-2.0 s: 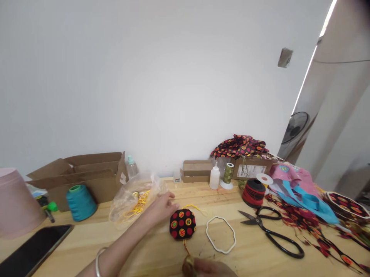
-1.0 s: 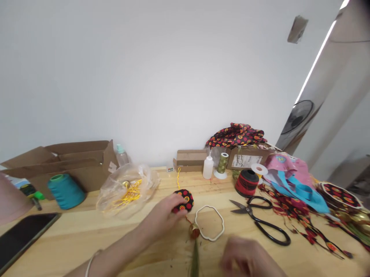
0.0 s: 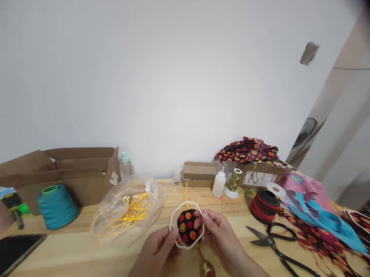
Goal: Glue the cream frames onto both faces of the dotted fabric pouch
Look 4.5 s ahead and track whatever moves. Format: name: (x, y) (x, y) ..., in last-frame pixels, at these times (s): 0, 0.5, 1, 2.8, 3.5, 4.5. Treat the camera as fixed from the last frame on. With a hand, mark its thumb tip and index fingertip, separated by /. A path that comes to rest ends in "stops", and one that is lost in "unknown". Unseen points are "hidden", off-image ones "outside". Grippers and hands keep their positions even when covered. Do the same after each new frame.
cream scalloped frame: (187, 225) (189, 227) (186, 222) (155, 222) (170, 243) (160, 234)
white glue bottle with yellow label: (219, 183) (219, 183) (219, 183) hidden (224, 221) (231, 196)
left hand: (181, 228)/(181, 246) (181, 243)/(179, 207) (176, 223)/(183, 223) (162, 213)/(166, 216) (166, 213)/(167, 228) (163, 210)/(161, 229)
right hand: (201, 215)/(196, 219) (196, 229)/(191, 240) (199, 220)/(195, 227) unknown

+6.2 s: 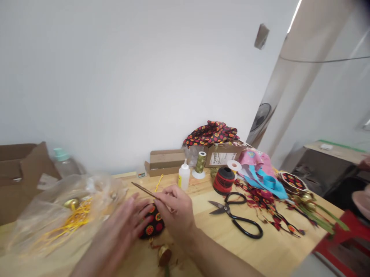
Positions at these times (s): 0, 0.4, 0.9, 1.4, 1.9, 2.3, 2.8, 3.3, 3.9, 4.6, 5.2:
cream scalloped frame: (151, 196) (134, 209) (118, 210) (118, 209) (119, 215) (118, 219) (128, 216) (126, 223) (115, 219) (114, 219) (116, 222)
white glue bottle with yellow label: (184, 176) (184, 176) (184, 176) (183, 177) (167, 185) (186, 173) (185, 175) (187, 174) (137, 155) stops
left hand: (134, 197)/(138, 190) (123, 208)/(133, 194) (99, 216)/(128, 189) (98, 210)/(130, 191) (96, 212)/(128, 189) (94, 216)/(127, 190) (112, 210)/(141, 195) (104, 224)/(135, 191) (95, 213)/(124, 192) (92, 216)/(120, 192) (93, 216)/(127, 192)
right hand: (157, 200)/(149, 198) (142, 220)/(129, 221) (187, 178)/(190, 170) (175, 181)/(181, 170) (166, 190)/(172, 177) (190, 173)/(195, 170) (189, 171)/(187, 171) (184, 176)/(185, 167) (115, 170)/(126, 159) (122, 165)/(136, 153) (122, 164)/(136, 155)

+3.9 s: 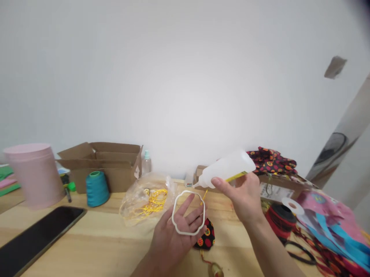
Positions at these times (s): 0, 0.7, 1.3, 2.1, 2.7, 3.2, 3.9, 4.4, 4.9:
white glue bottle with yellow label: (227, 170) (215, 170) (215, 170) (212, 172) (212, 172) (211, 173) (211, 173) (211, 173) (217, 169)
right hand: (212, 177)/(215, 170) (206, 173)/(210, 166) (206, 172)/(210, 167) (202, 176)/(207, 172) (200, 177)/(208, 176) (199, 179)/(205, 177) (199, 179)/(205, 177) (200, 179)/(206, 177) (205, 174)/(210, 168)

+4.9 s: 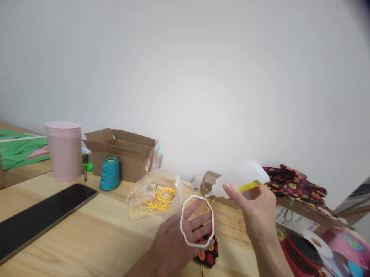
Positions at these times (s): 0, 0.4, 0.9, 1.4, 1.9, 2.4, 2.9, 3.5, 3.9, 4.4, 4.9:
white glue bottle with yellow label: (240, 180) (235, 181) (231, 183) (227, 185) (243, 181) (230, 184) (230, 183) (234, 182) (229, 185) (231, 183) (231, 183)
right hand: (225, 182)/(229, 177) (220, 184)/(225, 182) (216, 185)/(222, 180) (210, 191)/(216, 185) (225, 186)/(230, 177) (213, 188)/(220, 179) (214, 189)/(222, 179) (217, 186)/(224, 178) (211, 189)/(221, 178) (214, 187)/(222, 181) (215, 187)/(222, 182)

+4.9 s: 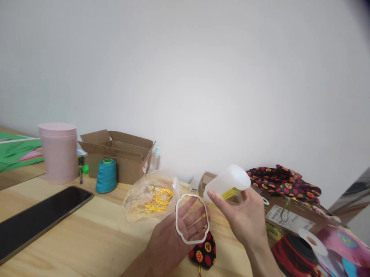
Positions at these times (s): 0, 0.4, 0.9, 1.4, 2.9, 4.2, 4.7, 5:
white glue bottle with yellow label: (227, 184) (259, 179) (224, 188) (219, 191) (219, 192) (216, 194) stops
right hand: (212, 189)/(219, 183) (238, 181)/(247, 170) (206, 195)/(211, 182) (202, 197)/(208, 185) (201, 198)/(212, 181) (199, 202)/(208, 183) (199, 203)/(208, 181) (198, 202)/(215, 178)

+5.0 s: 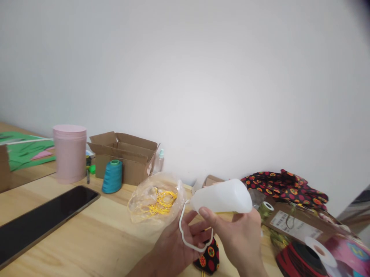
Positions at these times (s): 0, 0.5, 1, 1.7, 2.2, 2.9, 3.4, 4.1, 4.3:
cream scalloped frame: (196, 225) (196, 225) (205, 235) (212, 248) (210, 244) (207, 237) (210, 241) (214, 249) (210, 241)
white glue bottle with yellow label: (221, 199) (262, 195) (272, 239) (261, 239) (250, 249) (278, 242) (275, 243) (279, 245) (276, 243)
left hand: (185, 207)/(204, 207) (184, 206)/(204, 204) (197, 218)/(211, 214) (206, 227)/(218, 231) (204, 224)/(218, 226) (201, 219)/(214, 215) (201, 223)/(216, 220) (207, 229)/(221, 227) (201, 222)/(217, 219)
right hand: (202, 206)/(219, 181) (241, 195)/(247, 185) (250, 234)/(260, 220) (241, 238)/(248, 217) (236, 250)/(245, 218) (256, 238)/(260, 229) (256, 240)/(267, 224) (257, 241)/(262, 232) (256, 239)/(268, 222)

